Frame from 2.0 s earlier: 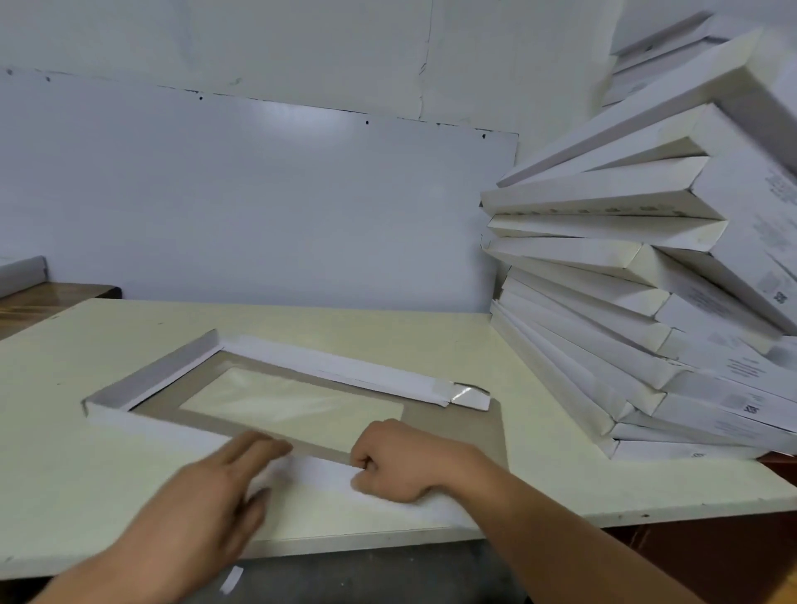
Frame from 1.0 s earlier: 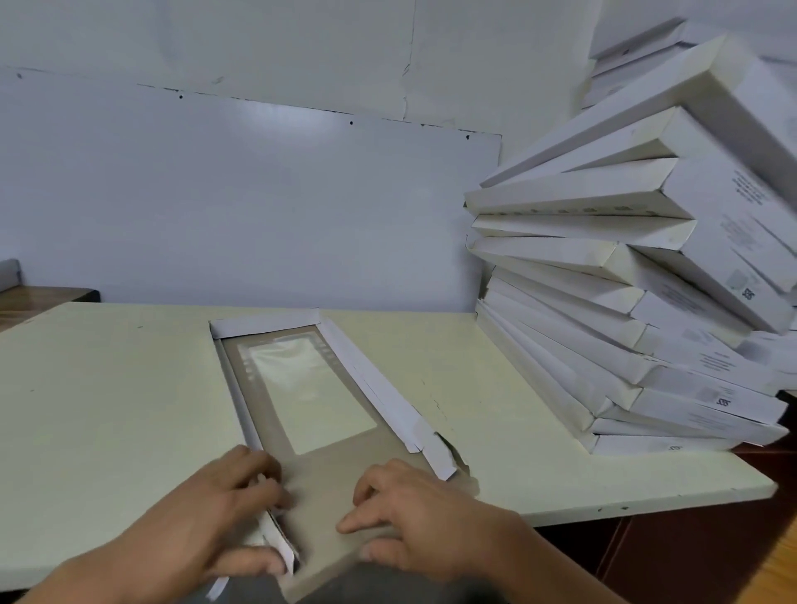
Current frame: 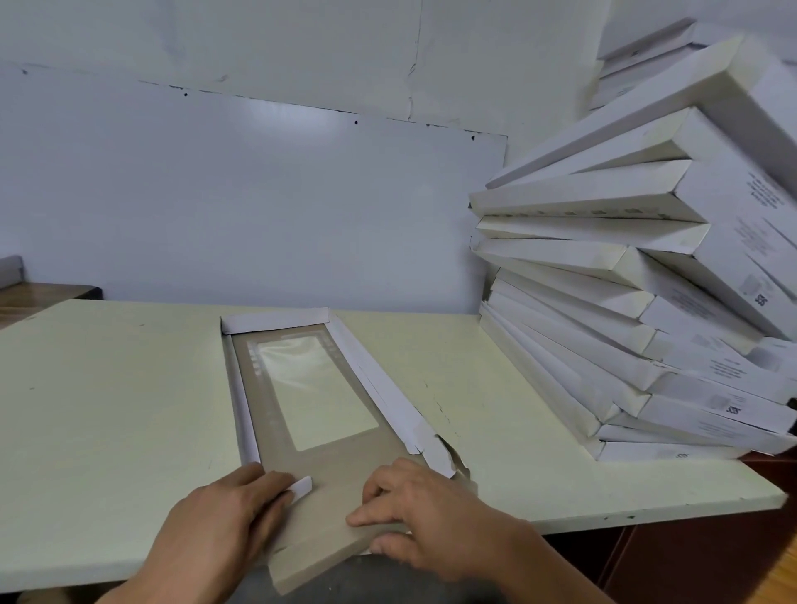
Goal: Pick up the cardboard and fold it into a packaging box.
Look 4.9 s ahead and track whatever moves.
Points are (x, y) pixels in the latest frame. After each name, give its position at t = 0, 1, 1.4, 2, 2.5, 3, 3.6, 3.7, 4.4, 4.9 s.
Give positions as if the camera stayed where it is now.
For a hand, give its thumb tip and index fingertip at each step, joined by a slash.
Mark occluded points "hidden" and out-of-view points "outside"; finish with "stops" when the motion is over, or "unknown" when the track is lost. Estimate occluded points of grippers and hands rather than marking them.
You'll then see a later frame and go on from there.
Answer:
white cardboard box lid with clear window: (325, 415) (325, 416) (331, 413) (340, 408) (345, 405) stops
left hand: (293, 496)/(297, 495) (295, 477)/(303, 477) (295, 490)/(311, 482) (298, 489)/(280, 506) (291, 519)/(282, 495) (291, 520)/(282, 499) (285, 517)/(279, 502) (285, 517)/(279, 504) (287, 518)/(285, 501) (281, 523)/(280, 506)
right hand: (364, 536)/(343, 507) (357, 528)/(338, 512) (345, 518)/(324, 512) (337, 498)/(332, 503) (326, 491)/(329, 494) (320, 493)/(319, 485) (464, 423)/(429, 419) (478, 455)/(436, 443) (454, 501)/(433, 491) (452, 496)/(432, 486)

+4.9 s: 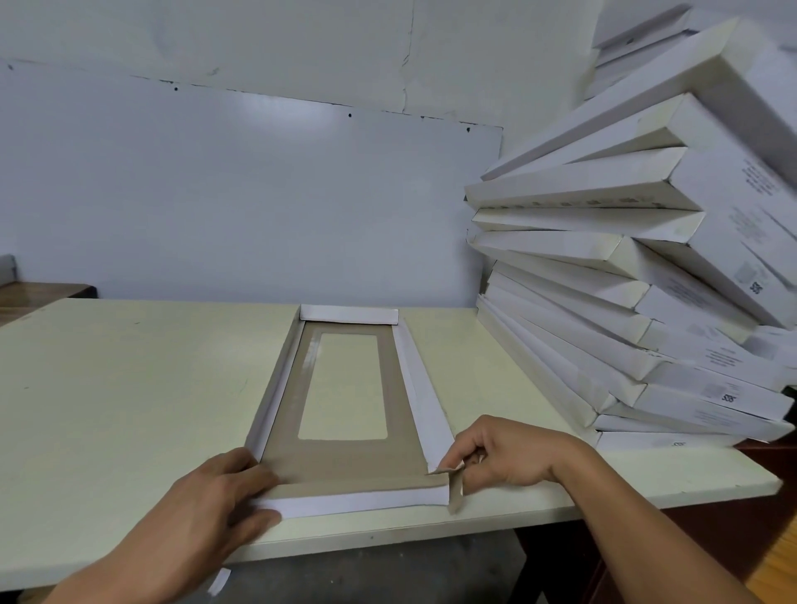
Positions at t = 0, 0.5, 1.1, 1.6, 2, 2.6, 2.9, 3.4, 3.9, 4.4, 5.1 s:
left hand: (279, 517)/(278, 500) (252, 543)/(281, 508) (247, 540)/(279, 518) (237, 550)/(274, 522) (237, 526)/(272, 514) (241, 555)/(283, 527) (235, 534)/(286, 506) (255, 533)/(283, 494) (274, 541)/(277, 486) (252, 516)/(260, 508) (264, 497)/(257, 503)
right hand: (450, 487)/(430, 478) (453, 477)/(436, 471) (448, 461)/(452, 477) (450, 462)/(461, 479) (451, 458)/(450, 472) (449, 460)/(465, 481) (448, 462)/(481, 473) (429, 464)/(433, 474) (425, 465)/(421, 475) (434, 474)/(430, 478) (412, 503)/(427, 474)

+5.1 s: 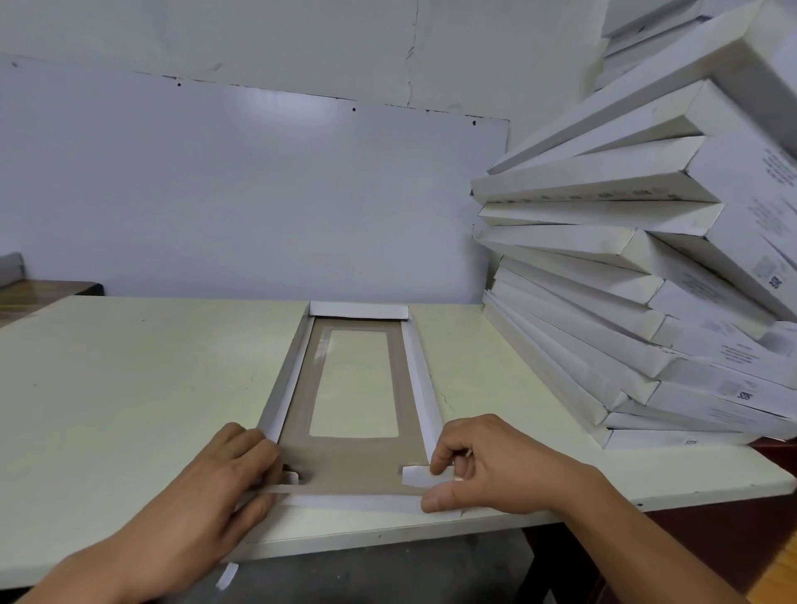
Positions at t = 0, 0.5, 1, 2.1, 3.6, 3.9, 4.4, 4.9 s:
left hand: (271, 496)/(264, 502) (284, 470)/(263, 480) (283, 455)/(260, 474) (283, 444)/(273, 457) (287, 445)/(291, 440) (287, 434)/(288, 445) (302, 439)/(280, 460) (304, 461)/(301, 467)
right hand: (421, 503)/(435, 473) (439, 454)/(454, 471) (435, 436)/(441, 454) (438, 428)/(440, 448) (430, 428)/(424, 439) (426, 426)/(410, 431) (424, 422)/(409, 429) (425, 426)/(413, 421)

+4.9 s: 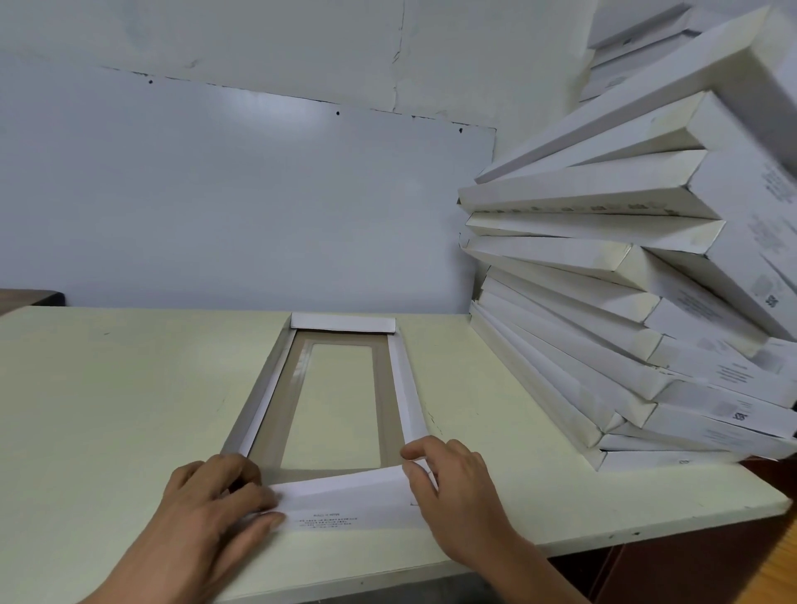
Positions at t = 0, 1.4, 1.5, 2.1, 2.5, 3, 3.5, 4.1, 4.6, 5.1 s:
white cardboard box lid with clear window: (335, 413) (333, 415) (332, 416) (332, 415) (332, 416) (331, 417) (331, 417) (318, 422) (327, 429) (313, 433)
left hand: (276, 503)/(274, 506) (270, 503)/(287, 505) (267, 504)/(283, 509) (266, 502)/(274, 518) (256, 515)/(240, 527) (255, 511)/(229, 538) (250, 510)/(233, 540) (292, 570)/(307, 564) (140, 551)/(174, 552) (181, 517)/(155, 538)
right hand: (411, 454)/(399, 448) (411, 478)/(421, 501) (401, 490)/(417, 508) (400, 509)/(410, 517) (408, 510)/(402, 510) (409, 501)/(404, 511) (407, 499)/(428, 522) (333, 572)/(339, 559) (407, 451)/(415, 453) (383, 464)/(399, 472)

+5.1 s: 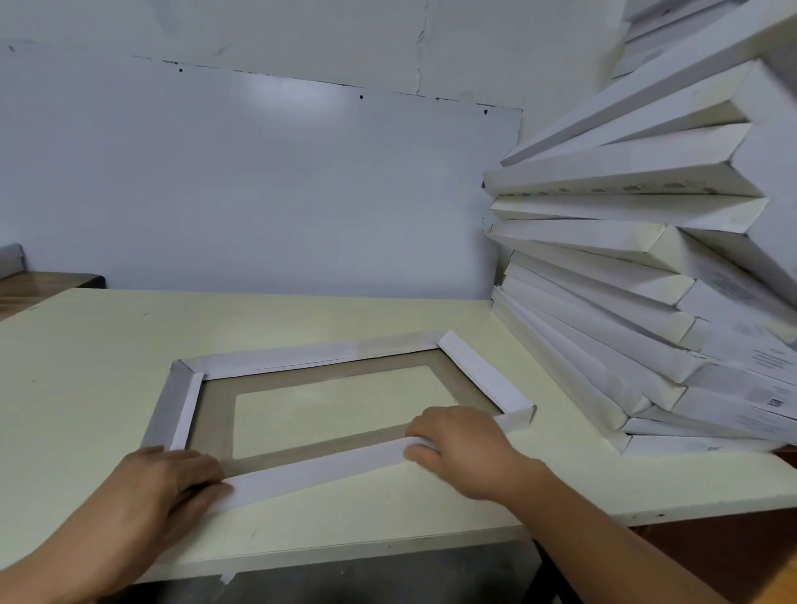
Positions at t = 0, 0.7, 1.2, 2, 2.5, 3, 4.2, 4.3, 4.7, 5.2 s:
white cardboard box lid with clear window: (342, 407) (342, 407) (342, 407) (330, 390) (324, 392) (358, 399) (370, 392) stops
left hand: (224, 479)/(200, 497) (202, 490)/(208, 490) (193, 492)/(202, 483) (255, 500)/(261, 444) (352, 537)/(361, 473) (380, 546)/(332, 530) (306, 486)/(286, 517) (301, 493)/(292, 514) (297, 499)/(309, 504) (308, 497)/(295, 516)
right hand: (408, 439)/(424, 448) (508, 419)/(513, 429) (507, 421)/(499, 423) (449, 473)/(470, 486) (399, 487)/(399, 485) (394, 502)/(364, 488) (471, 473)/(464, 474) (480, 474)/(471, 481) (478, 468)/(474, 482) (475, 466)/(468, 480)

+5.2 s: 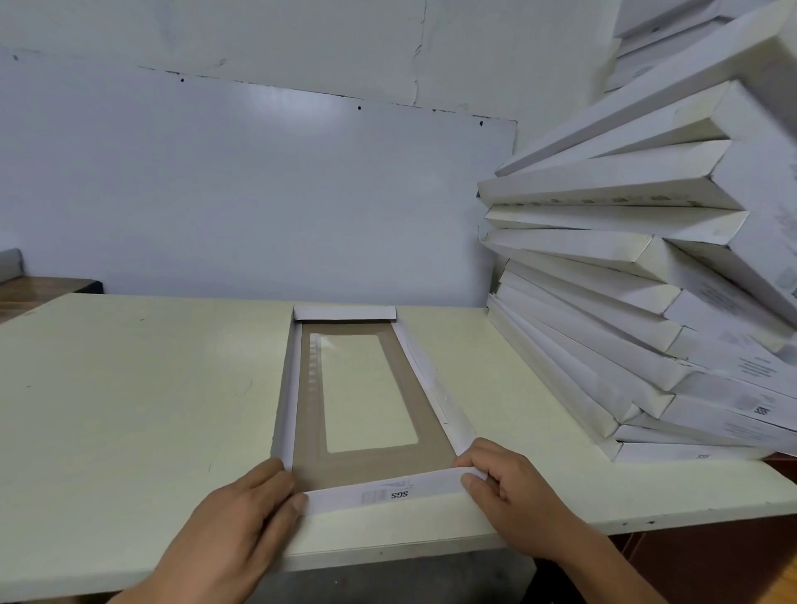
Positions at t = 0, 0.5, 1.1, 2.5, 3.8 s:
left hand: (301, 502)/(287, 521) (286, 506)/(298, 520) (276, 510)/(304, 510) (273, 510)/(300, 509) (271, 512)/(297, 518)
right hand: (468, 472)/(460, 486) (481, 468)/(449, 478) (491, 476)/(450, 475) (462, 482)/(451, 478) (469, 486)/(449, 481)

